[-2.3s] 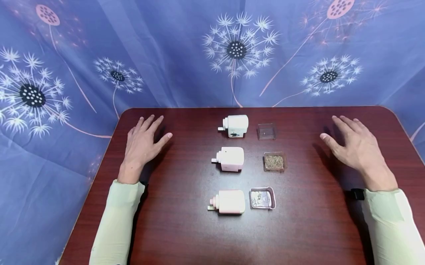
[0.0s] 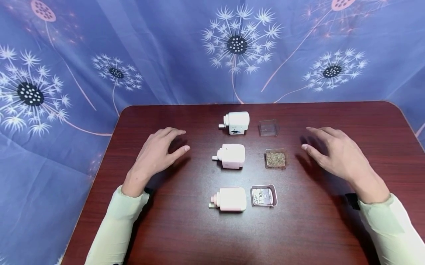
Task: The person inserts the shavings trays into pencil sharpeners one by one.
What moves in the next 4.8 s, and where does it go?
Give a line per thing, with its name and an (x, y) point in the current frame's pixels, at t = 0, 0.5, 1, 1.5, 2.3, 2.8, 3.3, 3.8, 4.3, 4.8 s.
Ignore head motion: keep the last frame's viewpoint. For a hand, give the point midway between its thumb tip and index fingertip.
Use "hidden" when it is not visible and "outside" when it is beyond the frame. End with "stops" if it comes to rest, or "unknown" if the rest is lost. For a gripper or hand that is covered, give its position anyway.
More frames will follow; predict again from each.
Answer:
clear tray with a few shavings: (264, 196) (264, 196) (264, 196) (264, 196) (264, 196) (264, 197) (263, 198) (261, 199) (258, 200) (255, 201)
left hand: (189, 140) (201, 149) (210, 161) (221, 178) (237, 201) stops
right hand: (308, 138) (299, 145) (287, 158) (278, 174) (270, 197) (273, 200) (272, 201) (270, 203) (266, 205) (263, 205)

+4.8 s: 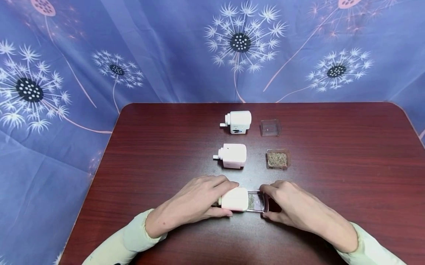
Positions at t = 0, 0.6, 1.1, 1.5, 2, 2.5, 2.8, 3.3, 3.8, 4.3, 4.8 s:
right hand: (264, 206) (260, 207) (258, 208) (256, 206) (253, 205) (251, 205) (250, 205) (247, 205) stops

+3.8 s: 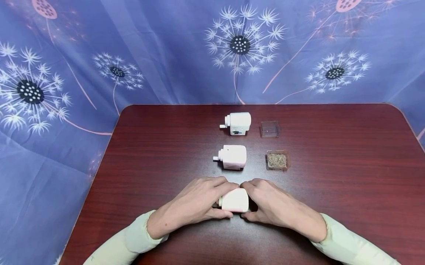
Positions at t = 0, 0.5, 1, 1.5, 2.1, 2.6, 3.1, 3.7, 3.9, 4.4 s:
left hand: (239, 203) (239, 202) (238, 202) (237, 196) (227, 177) (221, 164) (224, 154) (229, 154) stops
right hand: (245, 206) (245, 206) (244, 206) (245, 199) (261, 177) (279, 158) (285, 158) (286, 161) stops

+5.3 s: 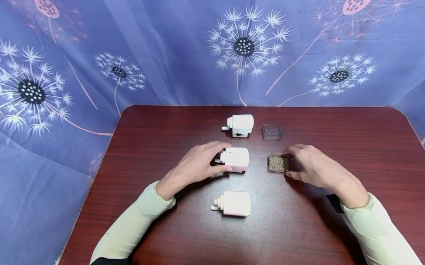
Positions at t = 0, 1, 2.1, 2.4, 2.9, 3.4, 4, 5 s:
clear tray full of shavings: (279, 163) (274, 164) (261, 164) (259, 164) (256, 163) (253, 163) stops
right hand: (288, 165) (283, 166) (271, 166) (269, 166) (265, 165) (260, 165) (254, 164) (254, 165)

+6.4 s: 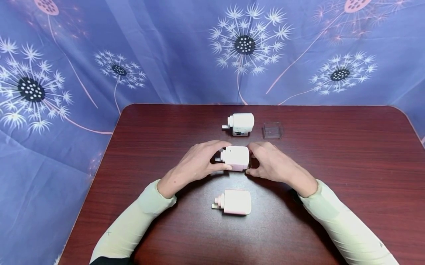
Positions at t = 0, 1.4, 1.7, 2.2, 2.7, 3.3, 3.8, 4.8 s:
left hand: (233, 157) (233, 157) (234, 157) (234, 157) (234, 156) (233, 152) (227, 141) (226, 126)
right hand: (250, 164) (247, 164) (247, 164) (247, 163) (247, 164) (251, 158) (265, 141) (280, 127)

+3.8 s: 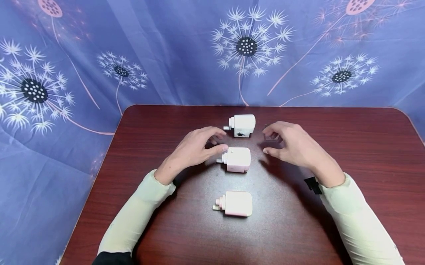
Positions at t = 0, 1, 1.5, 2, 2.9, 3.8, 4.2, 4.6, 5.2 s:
empty clear plastic tray: (272, 135) (272, 135) (272, 135) (274, 132) (271, 129) (267, 130) (263, 130) (261, 130) (258, 130)
left hand: (228, 142) (228, 127) (232, 123) (237, 121) stops
right hand: (267, 143) (282, 128) (284, 132) (284, 132) (281, 131) (275, 131) (271, 131) (269, 131) (266, 130)

